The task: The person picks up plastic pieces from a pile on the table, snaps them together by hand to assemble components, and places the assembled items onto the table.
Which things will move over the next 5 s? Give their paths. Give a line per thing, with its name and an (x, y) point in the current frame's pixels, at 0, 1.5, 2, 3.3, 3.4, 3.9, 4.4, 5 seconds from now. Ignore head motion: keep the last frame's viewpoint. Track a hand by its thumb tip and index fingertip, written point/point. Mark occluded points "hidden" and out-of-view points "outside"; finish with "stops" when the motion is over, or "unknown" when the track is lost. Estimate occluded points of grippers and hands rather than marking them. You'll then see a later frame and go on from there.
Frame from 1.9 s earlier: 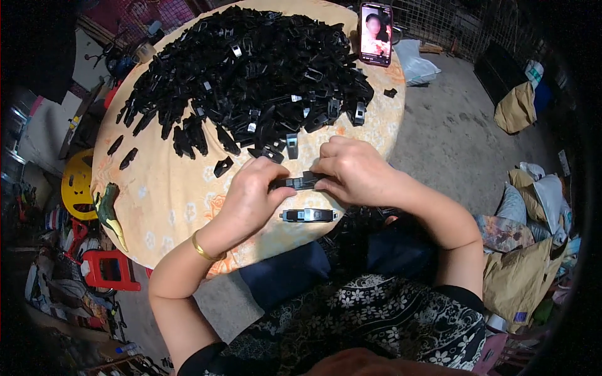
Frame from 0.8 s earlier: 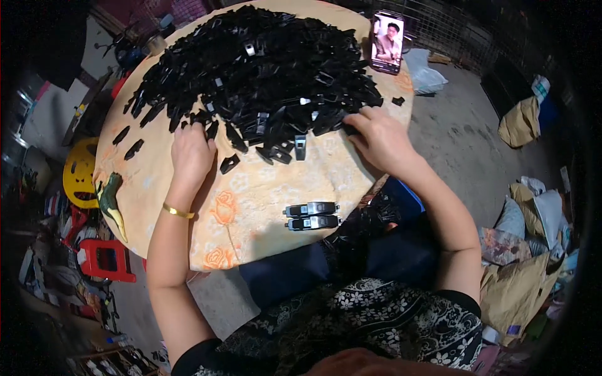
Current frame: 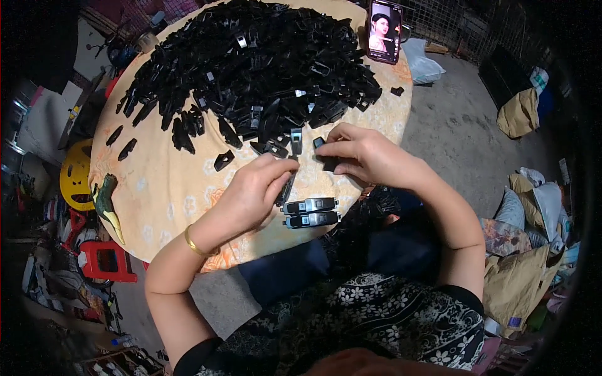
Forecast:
black plastic clip assembly: (286, 186) (309, 197) (309, 197) (309, 197) (309, 197) hidden hidden hidden
black plastic clip assembly: hidden hidden (212, 130) (305, 186) (302, 186) (308, 189) (316, 214) (316, 214)
left hand: (285, 182)/(293, 172) (195, 126)/(169, 118) (221, 132)/(210, 118) (293, 187)/(289, 177) (292, 193)/(288, 182) (301, 199)/(297, 189) (255, 153)/(233, 155) (293, 201)/(284, 180)
right hand: (336, 167)/(322, 152) (324, 147)/(330, 128) (324, 171)/(310, 157) (326, 186)/(320, 169) (329, 188)/(324, 171) (322, 200)/(324, 186) (301, 162)/(295, 142) (306, 159)/(303, 144)

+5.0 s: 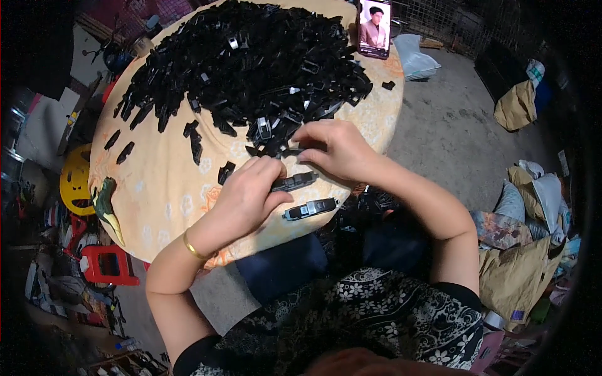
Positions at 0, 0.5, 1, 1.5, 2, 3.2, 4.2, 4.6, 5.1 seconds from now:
black plastic clip assembly: (293, 182) (279, 195) (299, 180) (298, 184) hidden hidden hidden hidden hidden
black plastic clip assembly: (196, 148) (196, 148) (196, 148) (196, 148) (192, 134) (291, 184) (305, 206) stops
left hand: (288, 197)/(279, 177) (282, 189)/(288, 175) (293, 189)/(289, 177) (294, 196)/(285, 187) (206, 138)/(188, 136) (283, 195)/(279, 183) (222, 129)/(224, 100) (214, 138)/(213, 112) (281, 169)/(281, 164)
right hand: (301, 156)/(297, 141) (320, 168)/(314, 151) (315, 187)/(309, 171) (311, 193)/(306, 176) (274, 195)/(262, 172) (315, 174)/(313, 159) (303, 154)/(301, 144) (313, 166)/(305, 148) (325, 165)/(319, 147)

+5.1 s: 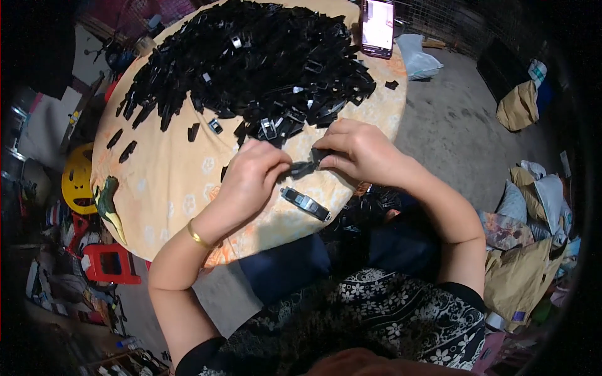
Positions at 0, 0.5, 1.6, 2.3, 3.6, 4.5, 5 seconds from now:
black plastic clip assembly: (297, 170) (292, 170) (297, 185) (314, 211) (314, 211) hidden hidden
left hand: (284, 168)/(284, 163) (287, 187)/(284, 164) (296, 196)/(285, 184) (207, 110)/(216, 88) (291, 181)/(294, 173) (286, 186)/(295, 169) (296, 191)/(290, 182)
right hand: (328, 165)/(322, 146) (319, 174)/(315, 159) (310, 199)/(309, 180) (301, 144)/(293, 133) (335, 171)/(324, 158) (336, 194)/(328, 181) (325, 189)/(320, 176)

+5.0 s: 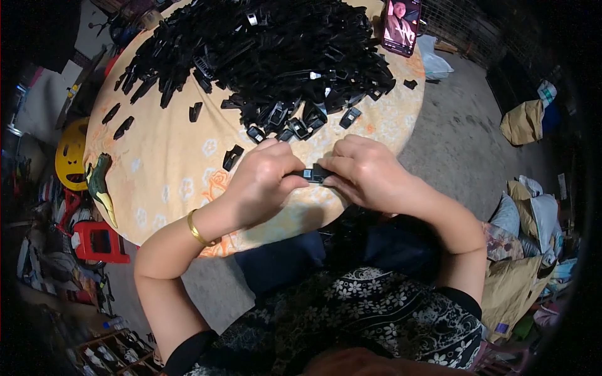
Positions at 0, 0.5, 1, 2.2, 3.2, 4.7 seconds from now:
black plastic clip assembly: (312, 175) (317, 173) (320, 170) (319, 173) (322, 186) hidden
left hand: (301, 182)/(296, 172) (302, 181)/(295, 171) (305, 180)/(298, 170) (306, 183)/(300, 174) (261, 119)/(258, 105) (310, 184)/(313, 169)
right hand: (333, 183)/(329, 169) (353, 182)/(344, 163) (353, 170)/(342, 153) (348, 178)/(343, 159) (330, 145)/(332, 127) (340, 175)/(338, 156)

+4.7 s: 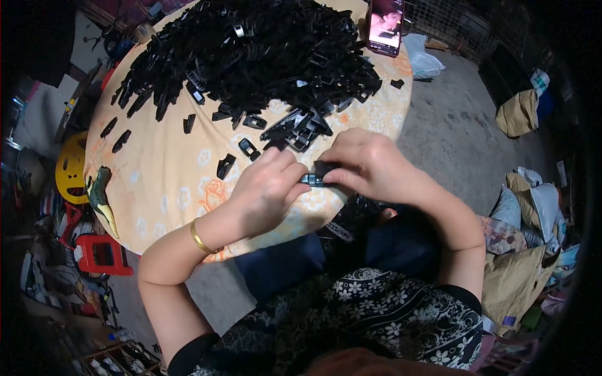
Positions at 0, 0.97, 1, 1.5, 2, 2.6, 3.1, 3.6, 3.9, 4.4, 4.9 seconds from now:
black plastic clip assembly: (312, 179) (323, 199) stops
black plastic clip assembly: hidden hidden hidden (246, 136) (299, 170) (308, 172) (306, 190) (317, 191) stops
left hand: (302, 189)/(304, 175) (289, 163)/(287, 156) (278, 145)/(278, 135) (255, 132)/(248, 124) (280, 163)/(291, 164) (296, 181)/(294, 171) (294, 173)/(289, 164) (254, 109)/(254, 95) (225, 94)/(227, 84) (301, 170)/(300, 156) (292, 173)/(309, 164)
right hand: (331, 179)/(328, 161) (327, 165)/(324, 145) (323, 150)/(321, 130) (338, 123)/(332, 116) (355, 161)/(338, 146) (336, 177)/(331, 160) (328, 177)/(326, 163) (340, 129)/(336, 118) (343, 127)/(343, 119) (340, 160)/(335, 140) (347, 168)/(341, 151)

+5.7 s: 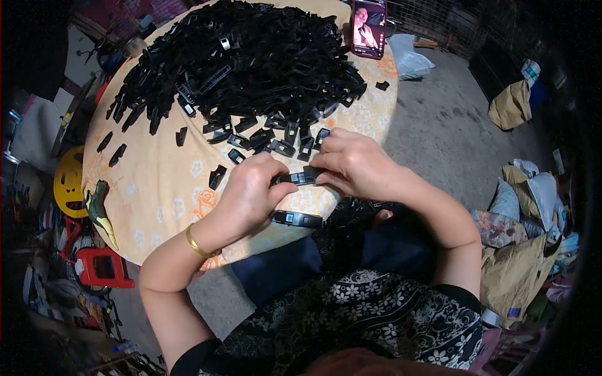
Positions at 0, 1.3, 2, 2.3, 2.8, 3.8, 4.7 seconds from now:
black plastic clip assembly: (298, 178) (298, 219) stops
black plastic clip assembly: hidden hidden (299, 176) (304, 175) (306, 176) (315, 203) (315, 203)
small black plastic cap: hidden hidden hidden hidden hidden (324, 140) (335, 132)
left hand: (292, 190)/(286, 178) (260, 105)/(255, 95) (295, 183)/(307, 170) (302, 186)/(301, 170) (303, 189)/(295, 180) (239, 120)/(246, 100) (258, 135)/(253, 128)
right hand: (322, 183)/(317, 166) (326, 156)/(323, 138) (337, 161)/(335, 144) (330, 180)/(324, 160) (322, 187)/(314, 170) (327, 142)/(320, 127) (338, 144)/(336, 126)

